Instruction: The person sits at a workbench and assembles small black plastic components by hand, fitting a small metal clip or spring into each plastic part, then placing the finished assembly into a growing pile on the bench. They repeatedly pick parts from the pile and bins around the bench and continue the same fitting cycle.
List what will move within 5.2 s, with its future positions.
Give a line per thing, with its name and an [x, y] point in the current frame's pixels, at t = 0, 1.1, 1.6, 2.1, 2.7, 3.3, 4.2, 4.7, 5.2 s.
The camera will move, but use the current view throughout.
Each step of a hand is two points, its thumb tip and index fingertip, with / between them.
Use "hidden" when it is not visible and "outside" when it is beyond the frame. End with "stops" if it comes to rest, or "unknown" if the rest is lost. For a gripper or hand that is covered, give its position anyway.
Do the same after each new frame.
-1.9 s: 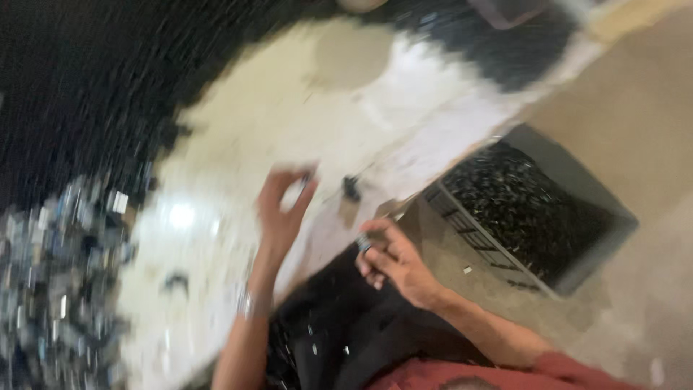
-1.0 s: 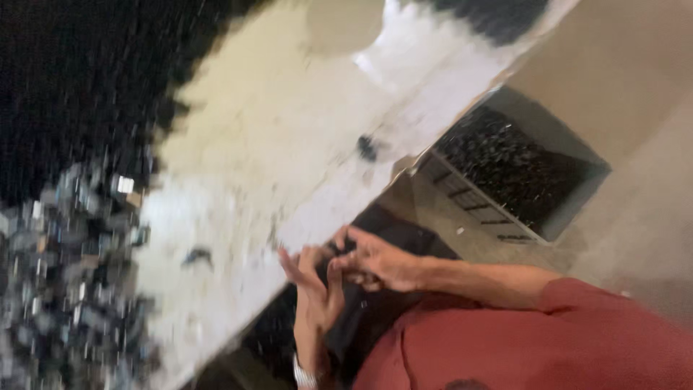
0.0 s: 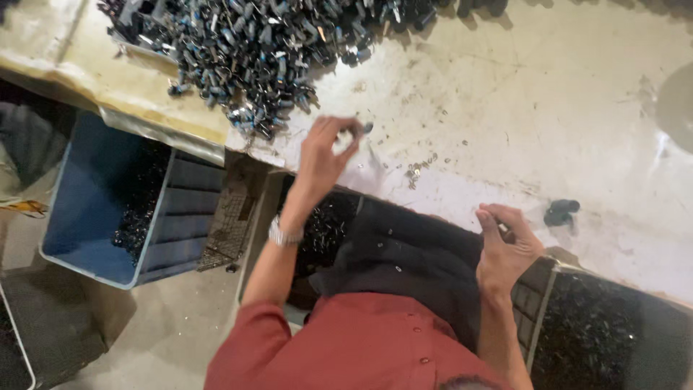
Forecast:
grey-blue insert with metal clip: [365, 128] [490, 270] [536, 285] hidden hidden hidden hidden hidden hidden
black plastic cap: [556, 217] [556, 217] [507, 221] [456, 259] hidden hidden hidden hidden hidden
black plastic cap: [566, 207] [566, 207] [566, 207] [566, 207] [566, 207] [566, 207] [566, 207] [566, 207] [477, 265]
grey-blue insert with metal clip: hidden hidden hidden hidden hidden [428, 222] [472, 263] [570, 325] [495, 278]
left hand: [357, 142]/[356, 128] [504, 230]/[503, 235] [538, 243]/[535, 228] [449, 260]/[472, 249] [381, 117]/[381, 97] [433, 226]/[428, 209] [465, 263]/[479, 264] [558, 248]/[580, 228] [467, 272]/[505, 247]
right hand: [481, 208]/[487, 205] [511, 280]/[511, 271] [551, 299]/[557, 285] [456, 275]/[461, 267] [437, 218]/[447, 185] [456, 233]/[466, 219] [477, 268]/[477, 257] [591, 321]/[571, 322] [503, 285]/[511, 284]

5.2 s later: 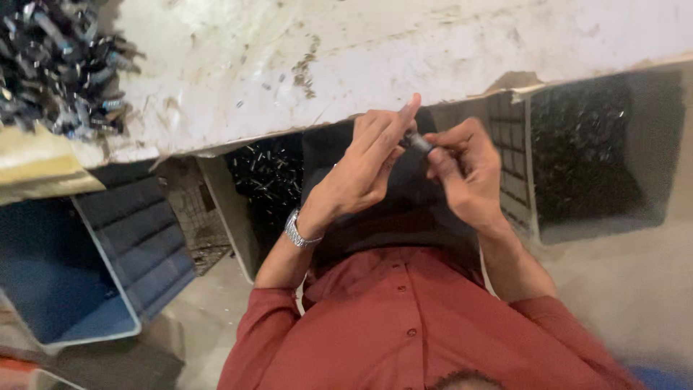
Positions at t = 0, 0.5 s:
black plastic cap: [408, 138] [227, 183]
left hand: [392, 156]/[411, 105] [208, 183]/[216, 153]
right hand: [437, 147]/[444, 141] [333, 103]/[322, 104]

